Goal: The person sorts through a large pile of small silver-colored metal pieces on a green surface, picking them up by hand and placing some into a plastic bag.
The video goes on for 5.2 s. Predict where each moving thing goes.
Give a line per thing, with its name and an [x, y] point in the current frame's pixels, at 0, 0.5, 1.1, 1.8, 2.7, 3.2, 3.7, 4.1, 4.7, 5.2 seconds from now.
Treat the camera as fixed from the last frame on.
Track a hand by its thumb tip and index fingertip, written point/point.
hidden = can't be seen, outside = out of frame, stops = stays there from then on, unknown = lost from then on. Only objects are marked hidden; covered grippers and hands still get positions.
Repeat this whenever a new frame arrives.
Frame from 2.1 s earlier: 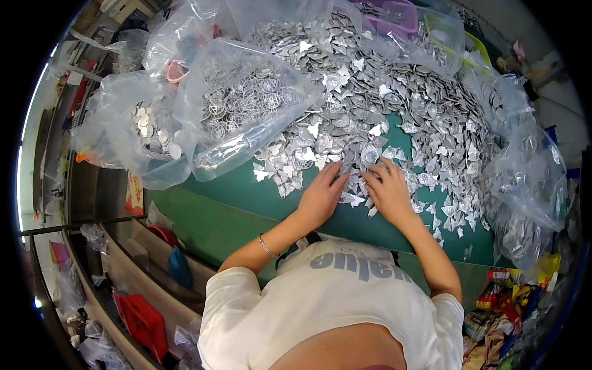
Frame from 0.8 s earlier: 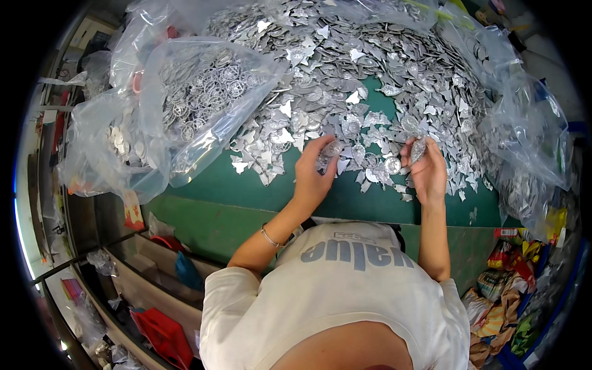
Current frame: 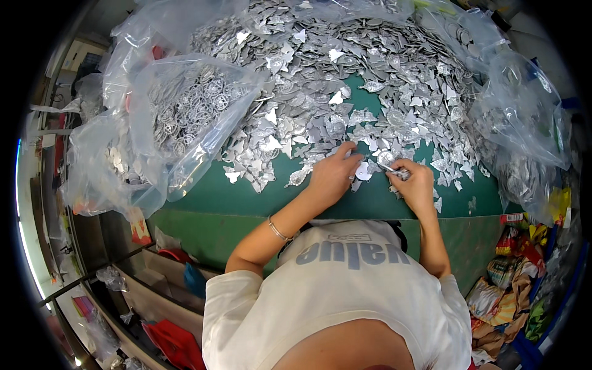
handful of silver oval metal pieces: [400, 172] [429, 162] [393, 140] [419, 141] [402, 140] [402, 135] [423, 150] [424, 156] [426, 118] [396, 91]
small bunch of silver metal pieces: hidden hidden [306, 142] [314, 138] [335, 129] [328, 130] [319, 133] [333, 148] [342, 123] [341, 116]
left hand: [357, 168]/[360, 159] [335, 141]/[333, 125] [323, 137]/[325, 129] [325, 136]/[332, 126] [333, 135]/[337, 120] [328, 130]/[337, 121] [323, 116]/[331, 116] [347, 144]/[352, 144] [354, 121]/[354, 118] [373, 97]/[372, 84]
right hand: [391, 172]/[396, 162] [426, 144]/[422, 137] [392, 143]/[392, 127] [411, 143]/[420, 133] [395, 140]/[396, 128] [402, 136]/[402, 127] [432, 134]/[421, 125] [432, 130]/[427, 129] [413, 104]/[413, 100] [397, 94]/[394, 82]

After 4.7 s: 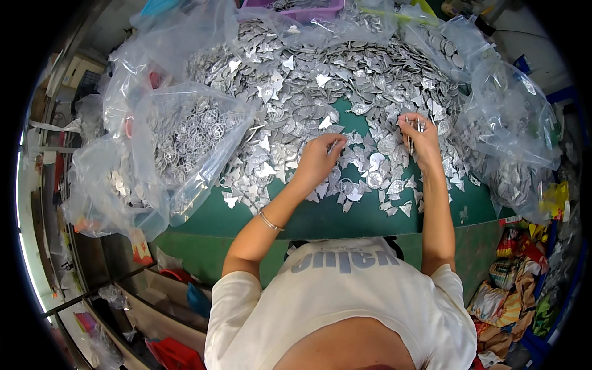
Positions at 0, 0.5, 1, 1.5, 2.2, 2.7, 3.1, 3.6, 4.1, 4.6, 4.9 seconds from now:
handful of silver oval metal pieces: [413, 135] [383, 111] [404, 125] [361, 175] [353, 161] [392, 157] [407, 173] [538, 177] hidden hidden hidden
small bunch of silver metal pieces: [331, 146] [330, 141] [328, 134] hidden hidden hidden hidden hidden hidden hidden hidden
left hand: [343, 144]/[343, 141] [361, 118]/[359, 105] [324, 110]/[334, 132] [358, 156]/[359, 144] [357, 152]/[355, 141] [389, 162]/[377, 131] [399, 175]/[399, 140] [323, 153]/[309, 127] [329, 163]/[329, 141] [348, 186]/[355, 166] [337, 175]/[343, 159]
right hand: [399, 123]/[399, 118] [383, 114]/[380, 102] [400, 106]/[393, 101] [370, 152]/[362, 143] [372, 155]/[373, 135] [378, 158]/[390, 141] [421, 163]/[419, 151] [547, 174]/[546, 171] [537, 184]/[547, 183] [389, 147]/[391, 137] [416, 147]/[418, 143]

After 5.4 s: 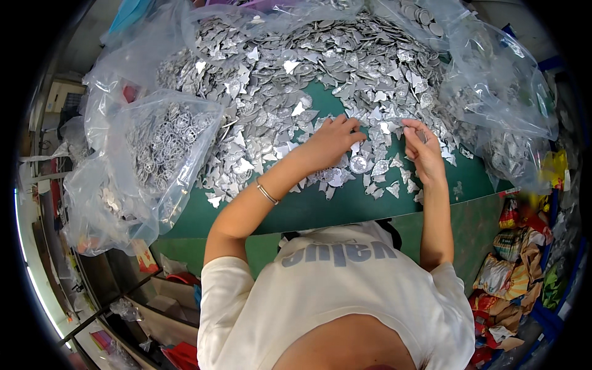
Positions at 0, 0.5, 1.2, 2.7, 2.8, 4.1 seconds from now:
stack of round silver metal discs: hidden hidden [306, 169] [245, 201] [244, 202] [262, 214]
left hand: [348, 152]/[361, 138] [352, 148]/[357, 140] [322, 170]/[323, 169] [249, 191]/[249, 180] [246, 190]/[247, 180] [268, 206]/[262, 190]
right hand: [407, 130]/[403, 123] [392, 135]/[393, 122] [387, 150]/[383, 142] [268, 177]/[250, 154] [261, 176]/[243, 152] [323, 180]/[304, 175]

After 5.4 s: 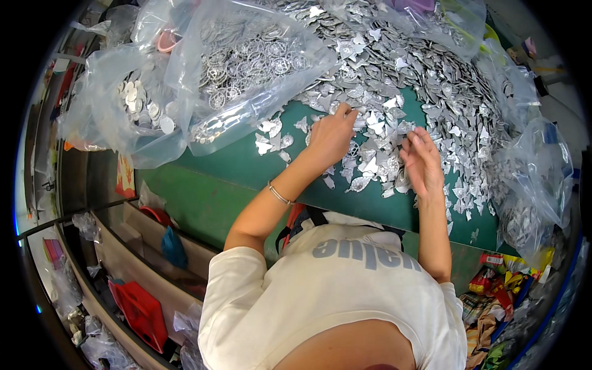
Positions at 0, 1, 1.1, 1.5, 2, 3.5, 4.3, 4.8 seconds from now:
stack of round silver metal discs: hidden [342, 125] [347, 126] [330, 132] [339, 149] [338, 141] [340, 139] [334, 143]
left hand: [351, 134]/[355, 116] [342, 133]/[342, 115] [346, 137]/[345, 117] [335, 136]/[332, 126] [343, 127]/[347, 129] [336, 121]/[348, 114] [335, 114]/[348, 125] [334, 121]/[341, 125]
right hand: [414, 135]/[413, 128] [386, 146]/[389, 138] [387, 144]/[389, 137] [397, 144]/[396, 138] [354, 97]/[370, 97] [352, 94]/[352, 86] [339, 60]/[341, 43] [358, 110]/[359, 99]

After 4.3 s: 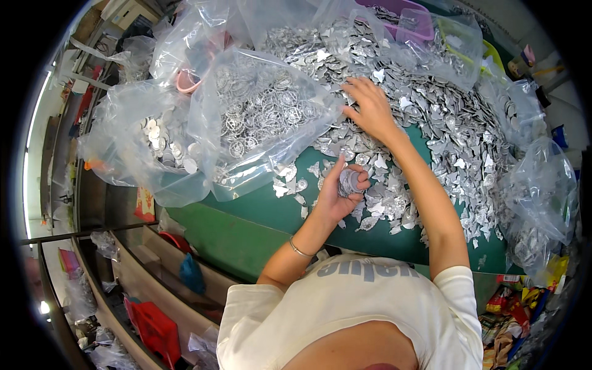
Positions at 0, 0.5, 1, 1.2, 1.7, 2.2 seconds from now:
stack of round silver metal discs: [349, 182] [344, 186] [349, 195] [348, 197] [359, 189] [363, 195]
left hand: [343, 158]/[356, 169] [343, 166]/[349, 169] [352, 177]/[355, 174] [352, 179]/[355, 175] [356, 171]/[367, 163] [363, 182]/[369, 174]
right hand: [346, 104]/[346, 87] [365, 152]/[365, 141] [369, 102]/[376, 97] [369, 101]/[376, 101] [373, 193]/[375, 188] [374, 157]/[377, 132]

